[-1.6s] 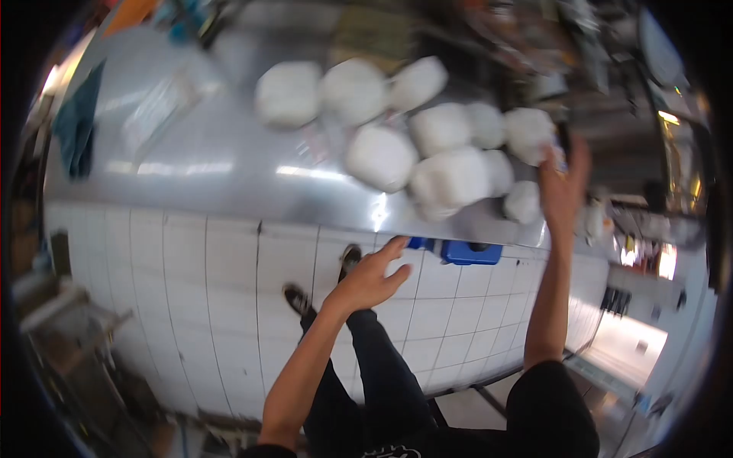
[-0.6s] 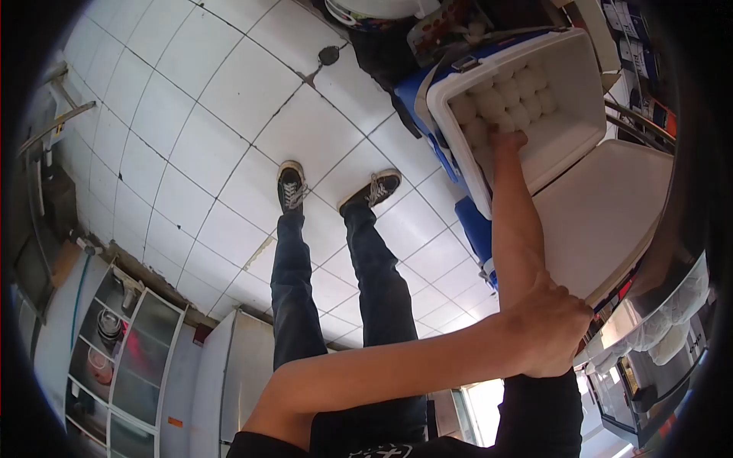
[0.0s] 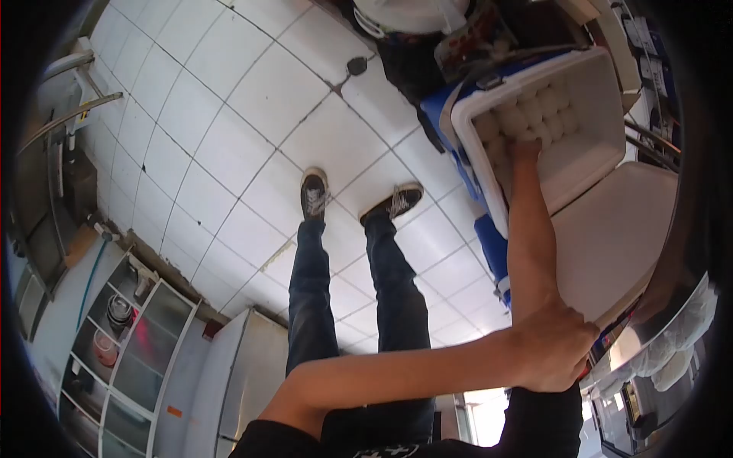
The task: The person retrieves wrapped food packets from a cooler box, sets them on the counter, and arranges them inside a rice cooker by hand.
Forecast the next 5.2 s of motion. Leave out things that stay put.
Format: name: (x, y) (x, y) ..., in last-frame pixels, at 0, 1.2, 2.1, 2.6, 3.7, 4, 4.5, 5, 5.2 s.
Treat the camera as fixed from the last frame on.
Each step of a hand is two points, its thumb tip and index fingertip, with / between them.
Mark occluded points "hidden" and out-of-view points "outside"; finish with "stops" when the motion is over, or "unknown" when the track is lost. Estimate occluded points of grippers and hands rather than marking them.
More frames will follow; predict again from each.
white wrapped food packet: hidden hidden hidden hidden (362, 403) outside outside (555, 416) (571, 428)
white wrapped food packet: hidden hidden hidden hidden (356, 429) outside outside (542, 426) (557, 440)
left hand: (578, 351)/(577, 341) (577, 346)/(577, 340) (584, 351)/(581, 340) (577, 347)/(584, 335) outside outside (570, 454)/(564, 443) unknown
right hand: (530, 127)/(530, 129) (517, 112)/(523, 113) (535, 94)/(519, 89) (537, 93)/(521, 82) (410, 394)/(380, 355) outside outside (545, 429)/(558, 407) (572, 431)/(578, 420)

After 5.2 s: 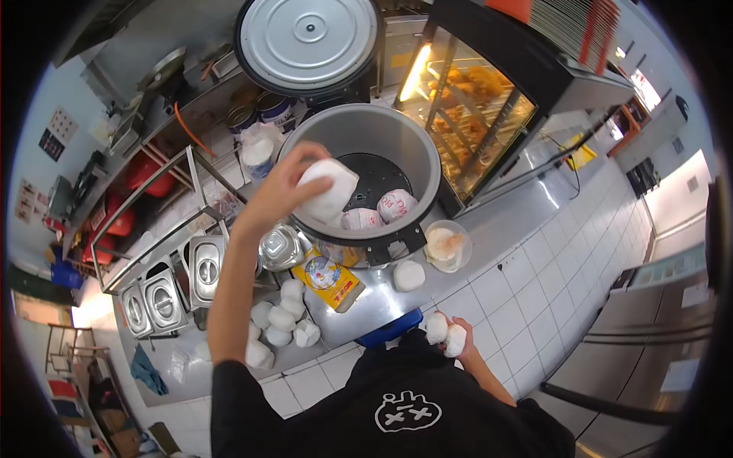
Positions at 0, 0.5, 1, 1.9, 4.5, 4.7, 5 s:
white wrapped food packet: (328, 189) (322, 203) (324, 214) (322, 203) stops
white wrapped food packet: (436, 327) (477, 277) (488, 259) (499, 229) (324, 180) stops
white wrapped food packet: (455, 340) (494, 289) (506, 268) (522, 249) hidden (343, 162) (342, 159)
left hand: (332, 182)/(326, 155) (327, 205)/(338, 205) (332, 211)/(335, 208) (346, 180)/(354, 178) unknown
right hand: (454, 317)/(435, 315) (492, 264)/(475, 266) (502, 245)/(485, 247) (517, 213)/(492, 209) unknown

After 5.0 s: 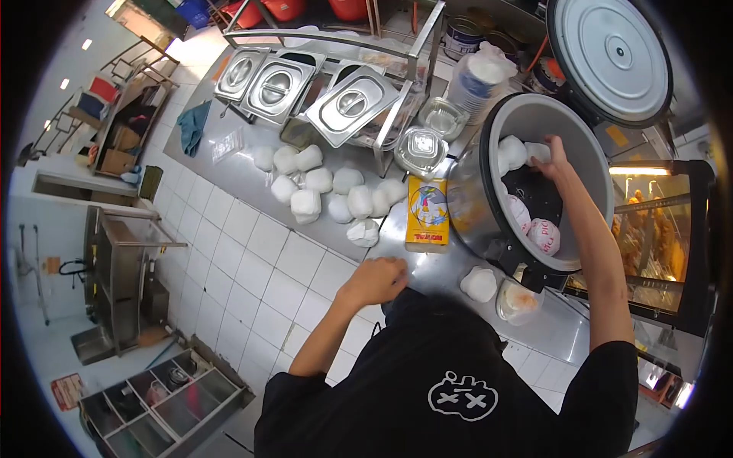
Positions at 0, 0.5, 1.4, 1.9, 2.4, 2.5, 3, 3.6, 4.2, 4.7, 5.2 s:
white wrapped food packet: (305, 203) (306, 198) (564, 193) (532, 192) (545, 191) (556, 192) (554, 186) stops
white wrapped food packet: (306, 216) hidden hidden hidden hidden hidden (310, 205) (315, 232) (561, 205) (566, 220) (561, 218)
left hand: (408, 279)/(402, 274) (315, 207)/(302, 182) (578, 226)/(602, 210) (539, 195)/(558, 207) (551, 195)/(574, 198) (562, 196)/(581, 192) (319, 216)/(311, 190) (316, 216)/(313, 209) (575, 223)/(568, 176) (558, 232)/(566, 201) (555, 231)/(559, 196)
right hand: (544, 135)/(537, 140) (572, 180)/(564, 161) (519, 343)/(516, 336) (460, 384)/(459, 380) (495, 362)/(489, 359) (482, 362)/(477, 357) (481, 363)/(476, 362) (486, 355)/(481, 353) (482, 372)/(477, 367) (463, 375)/(457, 371) (464, 375)/(458, 371)

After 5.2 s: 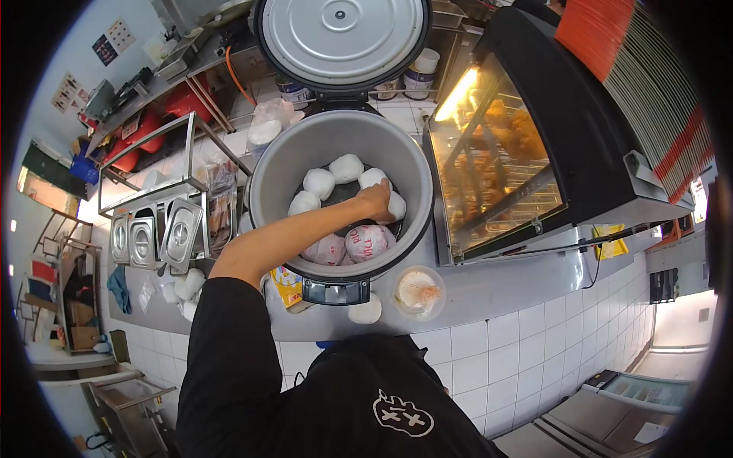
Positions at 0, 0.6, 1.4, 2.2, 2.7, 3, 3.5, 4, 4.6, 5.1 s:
white wrapped food packet: (193, 311) (193, 311) (193, 311) (193, 311) (193, 311) (191, 307) (197, 320) (287, 188) (394, 201) (390, 203)
left hand: (393, 221)/(380, 188) (394, 220)/(387, 188) (404, 209)/(388, 190) (387, 190)/(381, 183) (226, 295)/(229, 299) (198, 310)/(182, 305) (186, 311)/(186, 305) (296, 213)/(298, 179) (406, 197)/(391, 181) (192, 307)/(200, 314)
right hand: (433, 379)/(429, 378) (435, 373)/(429, 374) (438, 368)/(434, 365) (439, 363)/(437, 357) (434, 357)/(434, 359) (236, 427)/(222, 420) (163, 438)/(149, 432) (224, 450)/(204, 446) (445, 375)/(444, 369) (255, 374)/(253, 373)

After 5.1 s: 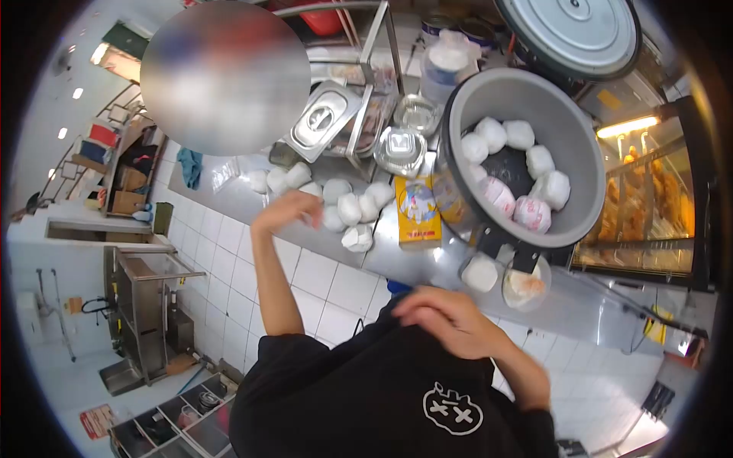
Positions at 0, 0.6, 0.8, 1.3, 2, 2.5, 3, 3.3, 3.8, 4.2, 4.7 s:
white wrapped food packet: (310, 190) (310, 190) (310, 190) (300, 196) (506, 115) (540, 159) stops
white wrapped food packet: (298, 175) (298, 175) (298, 175) (298, 175) (298, 175) (333, 203) (460, 143) (525, 116) (526, 127) stops
left hand: (313, 204)/(316, 216) (289, 189)/(271, 168) (285, 188)/(267, 169) (277, 173)/(263, 166) (300, 181)/(290, 165) (327, 215)/(329, 182) (396, 198)/(399, 157) (286, 186)/(296, 184) (275, 184)/(260, 172) (293, 177)/(273, 171) (259, 190)/(278, 163)
right hand: (415, 318)/(406, 315) (141, 318)/(156, 309) (254, 226)/(256, 220) (304, 209)/(298, 186) (485, 133)/(493, 97) (536, 161)/(538, 136) (477, 125)/(460, 133) (524, 102)/(524, 112) (522, 120)/(540, 121) (522, 122)/(534, 121) (574, 201)/(570, 172)

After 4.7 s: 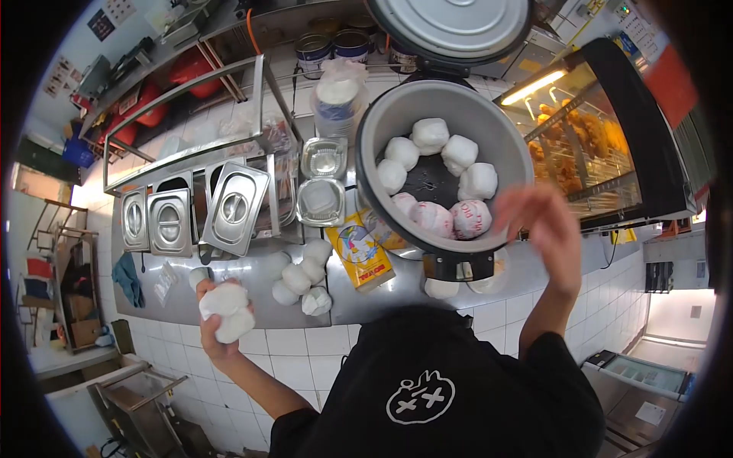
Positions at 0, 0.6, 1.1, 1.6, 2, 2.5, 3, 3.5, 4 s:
white wrapped food packet: (227, 311) (401, 136) (406, 143) stops
white wrapped food packet: (199, 278) (199, 278) (199, 278) (199, 278) (202, 277) (176, 301) (434, 186) (390, 179) (457, 223)
left hand: (213, 317)/(216, 278) (402, 156)/(414, 132) (415, 160)/(410, 134) (394, 339)/(394, 336) (210, 277)/(194, 268) (166, 301)/(166, 286) (438, 214)/(444, 173) (384, 187)/(399, 170) (482, 201)/(471, 190)
right hand: (520, 227)/(508, 197) (502, 319)/(503, 316) (498, 335)/(497, 335) (472, 329)/(469, 329) (463, 336)/(460, 334) (455, 352)/(453, 348) (470, 335)/(466, 334) (483, 363)/(479, 360) (485, 335)/(480, 335)

